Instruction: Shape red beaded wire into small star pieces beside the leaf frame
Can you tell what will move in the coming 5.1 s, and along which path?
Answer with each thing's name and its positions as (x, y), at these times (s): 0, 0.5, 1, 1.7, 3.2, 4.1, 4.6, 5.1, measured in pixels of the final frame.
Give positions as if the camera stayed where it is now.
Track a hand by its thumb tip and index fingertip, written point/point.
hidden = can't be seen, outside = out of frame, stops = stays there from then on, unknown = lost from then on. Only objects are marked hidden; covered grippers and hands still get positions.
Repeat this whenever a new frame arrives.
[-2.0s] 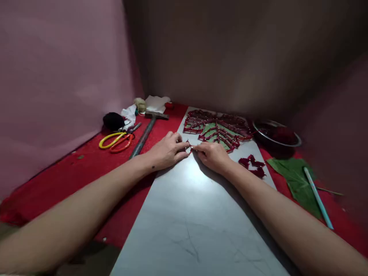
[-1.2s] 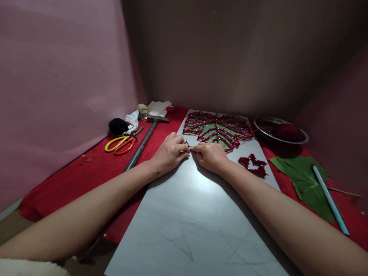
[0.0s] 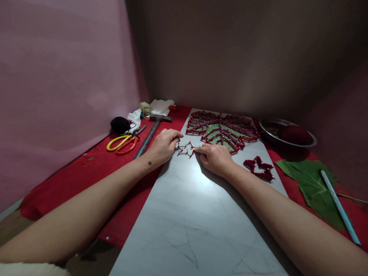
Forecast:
dark red string: (186, 150) (187, 150) (191, 150) (193, 145) (194, 147) (193, 147) (193, 145) (179, 147)
left hand: (177, 139)/(183, 139) (180, 142)/(184, 139) (189, 153)/(194, 148) (189, 153)/(190, 152) (193, 151)/(192, 145) (193, 151)/(191, 146) (191, 150)/(189, 139) (178, 156)/(182, 141)
right hand: (202, 154)/(193, 152) (202, 153)/(193, 151) (203, 153)/(194, 151) (198, 137)/(198, 138) (207, 145)/(200, 145) (202, 147)/(199, 148) (204, 135)/(201, 137) (183, 140)/(184, 140)

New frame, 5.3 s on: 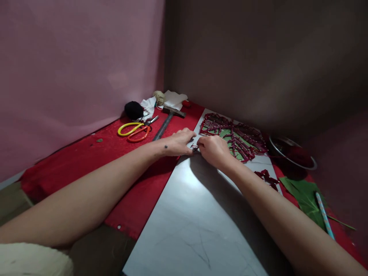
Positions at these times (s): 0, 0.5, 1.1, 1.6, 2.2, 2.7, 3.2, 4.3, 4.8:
dark red string: (196, 148) (202, 149) (201, 148) (201, 148) (189, 142) (198, 148) (200, 150) (195, 149) (197, 148)
left hand: (192, 153)/(197, 138) (194, 153)/(201, 142) (193, 154)/(199, 146) (188, 150)/(195, 140) (179, 138)/(185, 131) (183, 139)/(188, 135) (183, 146)/(188, 150) (182, 148)/(193, 148) (180, 145)/(193, 148)
right hand: (201, 145)/(198, 147) (208, 143)/(205, 144) (203, 141)/(200, 141) (203, 140)/(204, 136) (190, 140)/(191, 137) (202, 142)/(198, 142) (195, 141)/(194, 141) (199, 153)/(199, 155) (199, 155)/(199, 158)

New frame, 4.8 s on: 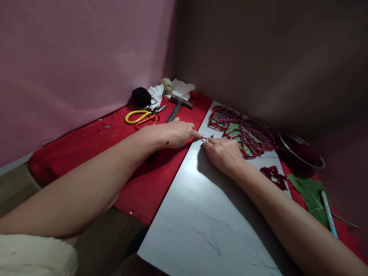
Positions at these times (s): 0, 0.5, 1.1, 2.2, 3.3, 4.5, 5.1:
left hand: (189, 135)/(201, 140) (190, 136)/(200, 140) (191, 137)/(200, 140) (198, 137)/(202, 137) (197, 137)/(201, 133) (202, 137)/(202, 138) (202, 137)/(202, 137)
right hand: (208, 147)/(207, 151) (209, 147)/(207, 149) (209, 147)/(208, 150) (210, 139)/(205, 139) (212, 141)/(207, 143) (210, 144)/(205, 144) (214, 138)/(211, 140)

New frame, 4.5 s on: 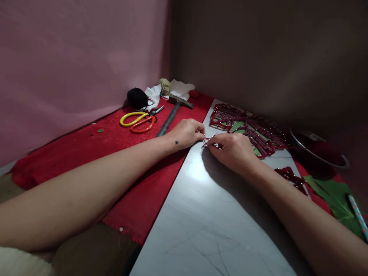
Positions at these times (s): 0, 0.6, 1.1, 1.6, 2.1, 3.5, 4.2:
left hand: (204, 138)/(204, 138) (203, 137)/(204, 137) (204, 138)/(204, 137) (206, 138)/(204, 138) (203, 139)/(206, 140) (201, 143)/(204, 141) (203, 145)/(207, 145)
right hand: (213, 144)/(207, 145) (217, 137)/(214, 141) (214, 145)/(211, 148) (212, 151)/(209, 153) (213, 151)/(208, 152) (208, 145)/(206, 146) (212, 151)/(208, 152)

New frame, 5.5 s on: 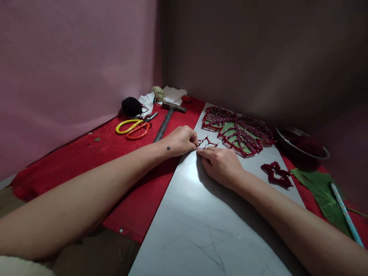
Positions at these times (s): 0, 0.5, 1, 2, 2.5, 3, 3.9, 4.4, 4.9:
left hand: (194, 148)/(196, 147) (197, 147)/(199, 147) (196, 147)/(198, 148) (198, 144)/(198, 148) (199, 145)/(198, 147) (194, 144)/(198, 145) (194, 148)/(191, 151) (201, 142)/(198, 145) (203, 145)/(199, 144)
right hand: (205, 157)/(198, 156) (212, 154)/(206, 154) (216, 144)/(210, 146) (209, 143)/(207, 145) (209, 155)/(207, 156) (209, 159)/(205, 154) (209, 158)/(204, 158) stops

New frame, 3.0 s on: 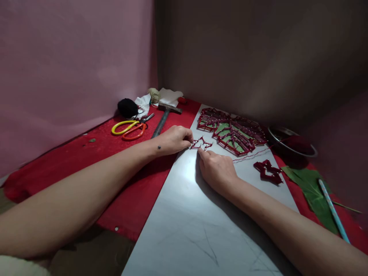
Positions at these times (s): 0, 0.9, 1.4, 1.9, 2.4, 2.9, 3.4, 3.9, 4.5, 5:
left hand: (189, 144)/(193, 144) (190, 147)/(187, 151) (196, 141)/(194, 144) (198, 145)/(194, 144) (190, 134)/(190, 135) (191, 137)/(189, 141) (196, 136)/(195, 138) (198, 139)/(196, 141) (203, 135)/(202, 137) (202, 132)/(204, 133)

